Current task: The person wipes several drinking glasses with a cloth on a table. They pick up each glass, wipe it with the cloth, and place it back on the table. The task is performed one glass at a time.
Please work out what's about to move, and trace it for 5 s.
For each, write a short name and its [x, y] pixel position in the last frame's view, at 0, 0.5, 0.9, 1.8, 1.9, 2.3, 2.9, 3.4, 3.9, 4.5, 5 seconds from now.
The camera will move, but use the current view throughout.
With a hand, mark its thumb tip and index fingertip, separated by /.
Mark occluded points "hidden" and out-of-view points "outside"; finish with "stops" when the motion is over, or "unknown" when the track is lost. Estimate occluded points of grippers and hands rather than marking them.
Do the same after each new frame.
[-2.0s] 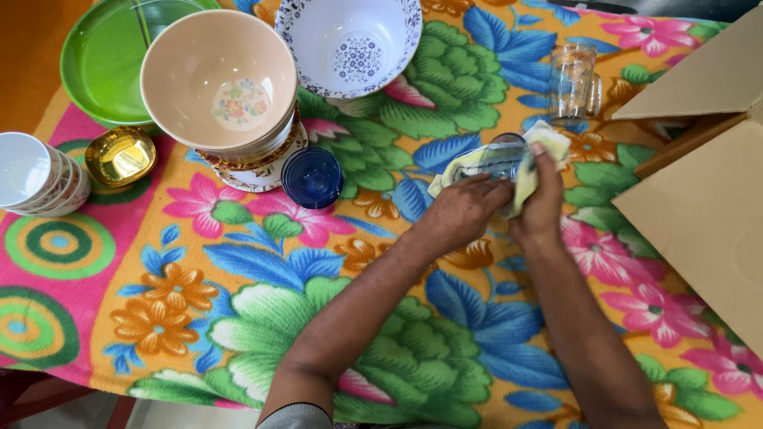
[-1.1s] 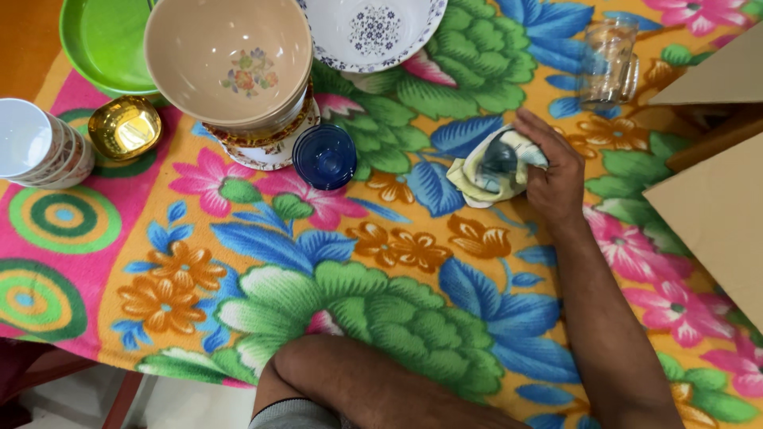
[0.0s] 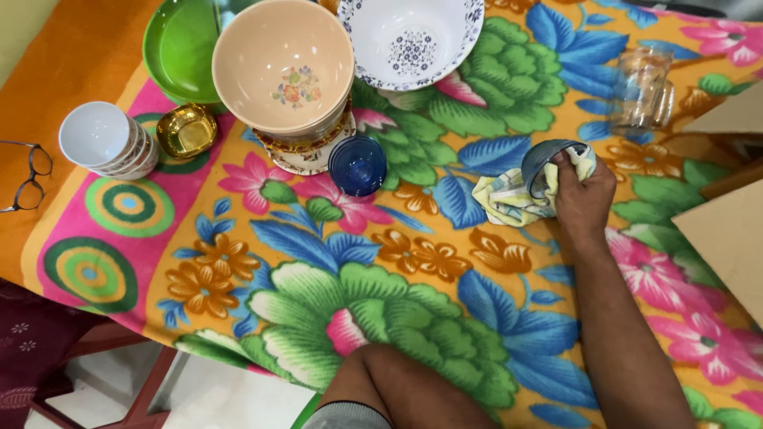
small blue glass bowl: [548, 167] [539, 171] [522, 175] [521, 203] [496, 180] [528, 177] [504, 153] [490, 172] [476, 163] [520, 172] [505, 162]
white, yellow and teal striped cloth: [513, 197] [504, 192] [566, 181] [542, 186] [522, 180] [554, 151] [575, 153] [518, 183] [499, 172] [552, 142] [554, 173]
left hand: outside [625, 356]/[637, 332] [503, 164]/[505, 145] [514, 181]/[513, 172] [492, 166]/[490, 157] [524, 188]/[504, 152] [525, 193]/[496, 123] [500, 205]/[507, 151] [472, 157]/[488, 154] [518, 204]/[525, 139] [511, 193]/[501, 137]
right hand: [561, 156]/[559, 157] [556, 160]/[557, 150] [592, 160]/[572, 141] [562, 167]/[523, 152] [542, 177]/[522, 148] [547, 164]/[558, 140] [601, 149]/[574, 142] [522, 207]/[513, 195] [487, 217]/[487, 175] [562, 164]/[532, 149] [576, 180]/[573, 154]

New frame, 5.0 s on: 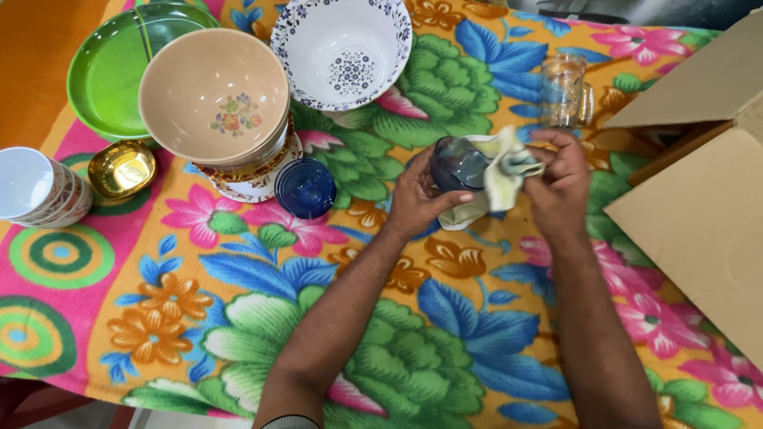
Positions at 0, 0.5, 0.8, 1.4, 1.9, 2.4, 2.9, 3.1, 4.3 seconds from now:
small blue glass bowl: [458, 164] [448, 160] [455, 167] [452, 159] [462, 165] [493, 207] [495, 173] [479, 189] [454, 165]
white, yellow and teal striped cloth: [504, 170] [508, 154] [476, 165] [481, 156] [473, 166] [481, 164] [504, 146] [491, 161] [464, 162]
left hand: [468, 194]/[451, 141] [448, 179]/[448, 146] [470, 199]/[449, 137] [471, 191]/[449, 125] [477, 200]/[458, 134] [479, 233]/[511, 185] [481, 211]/[476, 145] [476, 211]/[471, 147] [454, 175]/[464, 179]
right hand: [525, 175]/[518, 150] [526, 161]/[512, 159] [475, 187]/[468, 194] [471, 183]/[460, 177] [489, 167]/[473, 163] [500, 187]/[494, 169] [511, 162]/[509, 149] [502, 170]/[505, 152] [447, 197]/[474, 150]

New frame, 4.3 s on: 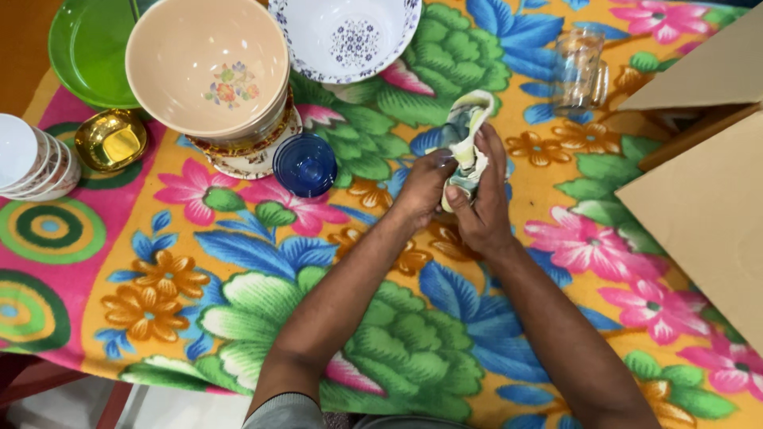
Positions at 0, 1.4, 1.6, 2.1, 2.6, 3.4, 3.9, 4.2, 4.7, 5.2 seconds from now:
small blue glass bowl: [458, 149] hidden [480, 135] [518, 152] [510, 150] [499, 147] [490, 141] [484, 138] [473, 169] [488, 147]
white, yellow and teal striped cloth: [470, 145] [500, 145] [488, 152] [516, 183] [478, 184] [507, 185] [495, 175] [512, 173] [493, 184] [549, 143]
left hand: [457, 159]/[466, 163] [492, 189]/[506, 173] [479, 176]/[488, 159] [487, 199]/[504, 177] [488, 193]/[498, 178] [489, 187]/[500, 176] [483, 199]/[491, 183] [452, 145]/[467, 128] [474, 160]/[474, 134] [486, 172]/[483, 128]
right hand: [451, 181]/[481, 132] [518, 144]/[530, 106] [501, 148]/[506, 118] [538, 130]/[509, 121] [505, 148]/[502, 120] [514, 153]/[517, 110] [507, 152]/[510, 123] [524, 156]/[507, 133] [500, 158]/[497, 162] [564, 132]/[552, 125]

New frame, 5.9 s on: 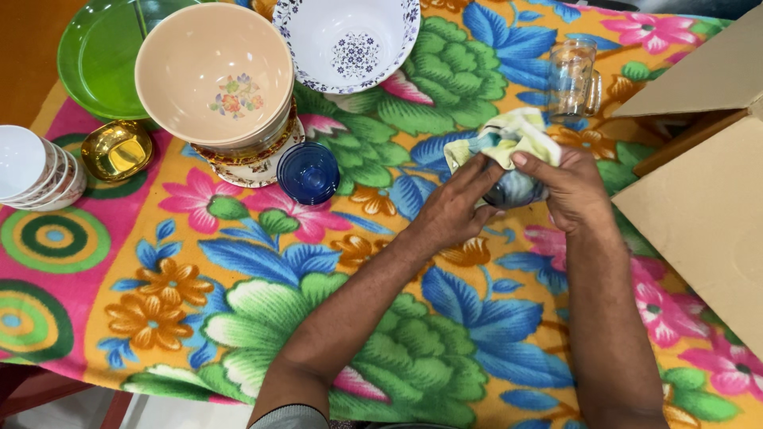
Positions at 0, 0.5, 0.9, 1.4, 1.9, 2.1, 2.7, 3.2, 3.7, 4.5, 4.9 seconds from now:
small blue glass bowl: [516, 185] [487, 170] [486, 180] [473, 143] [459, 161] [475, 198] [460, 178] [464, 184] [473, 198] [491, 190] [424, 130]
white, yellow and teal striped cloth: [510, 141] [518, 160] [521, 187] [475, 177] [565, 124] [476, 161] [523, 148] [490, 195] [497, 157] [506, 180] [441, 191]
left hand: [499, 214]/[502, 153] [486, 201]/[478, 138] [492, 216]/[494, 146] [442, 139]/[477, 141] [435, 138]/[461, 142] [465, 166]/[475, 149] [459, 181]/[445, 144] [475, 203]/[453, 162] [482, 207]/[474, 164] [487, 172]/[483, 197] [432, 139]/[457, 149]
right hand: [521, 158]/[519, 144] [532, 152]/[520, 137] [515, 199]/[515, 143] [469, 205]/[473, 161] [569, 140]/[570, 117] [483, 181]/[477, 160] [549, 147]/[538, 125] [478, 190]/[472, 190] [490, 182]/[486, 177] [544, 159]/[505, 149] [469, 194]/[454, 162]

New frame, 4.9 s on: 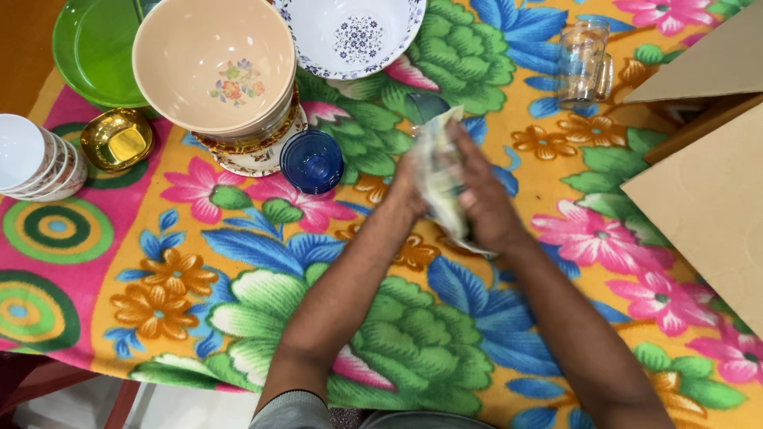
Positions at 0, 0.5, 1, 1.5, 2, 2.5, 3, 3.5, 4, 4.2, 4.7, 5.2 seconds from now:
small blue glass bowl: [427, 116] [509, 179] [491, 153] [499, 169] [484, 173] [466, 177] [481, 188] [494, 184] [509, 160] [508, 180] [527, 163] [514, 158]
white, yellow and teal striped cloth: [444, 179] [498, 200] [502, 173] [510, 210] [480, 192] [486, 223] [501, 223] [508, 221] [532, 151] [508, 143] [518, 205] [510, 175]
left hand: [435, 124]/[460, 136] [495, 172]/[494, 181] [477, 173]/[484, 174] [487, 179]/[494, 188] [472, 145]/[474, 167] [418, 140]/[440, 166] [417, 135]/[446, 176] [468, 140]/[475, 168] [478, 155]/[495, 156] [494, 173]/[511, 159] [524, 203]/[538, 183] [499, 200]/[511, 178]
right hand: [472, 181]/[457, 149] [524, 142]/[477, 161] [500, 160]/[492, 144] [549, 123]/[518, 132] [492, 156]/[485, 141] [519, 146]/[487, 156] [530, 147]/[496, 161] [539, 132]/[502, 151] [537, 176]/[553, 143] [516, 178]/[512, 148] [586, 123]/[525, 122] [511, 178]/[550, 111]

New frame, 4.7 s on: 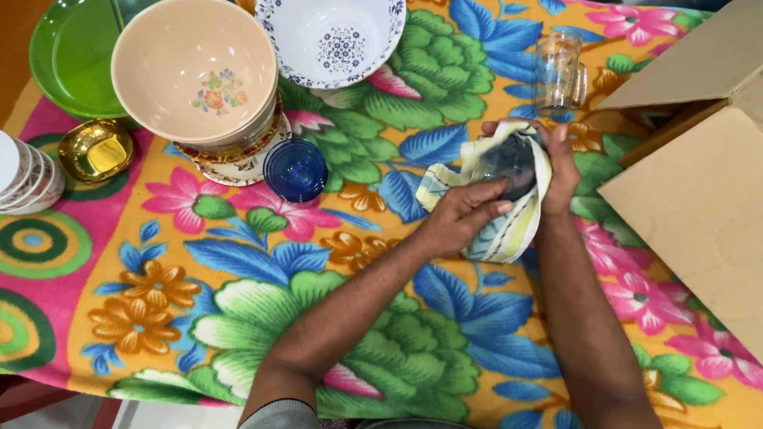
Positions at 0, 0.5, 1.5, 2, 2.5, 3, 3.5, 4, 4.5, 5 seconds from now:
small blue glass bowl: [508, 168] [495, 164] [472, 158] [452, 160] [455, 150] [478, 169] [466, 165] [464, 170] [469, 183] [451, 169]
white, yellow and teal striped cloth: [501, 209] [491, 180] [529, 186] [458, 205] [506, 153] [492, 174] [491, 148] [483, 176] [480, 215] [476, 204]
left hand: [506, 207]/[519, 188] [482, 205]/[493, 183] [456, 148]/[467, 129] [447, 146]/[451, 136] [453, 144]/[448, 120] [496, 199]/[477, 129] [471, 192]/[463, 129] [465, 199]/[456, 129] [454, 206]/[456, 122] [460, 196]/[428, 118]
right hand: [561, 130]/[504, 130] [493, 182]/[527, 119] [616, 134]/[566, 130] [445, 190]/[471, 128] [549, 122]/[542, 106] [479, 171]/[481, 141] [506, 138]/[504, 128] [473, 174]/[473, 153] [473, 157]/[459, 149] [465, 186]/[461, 157]

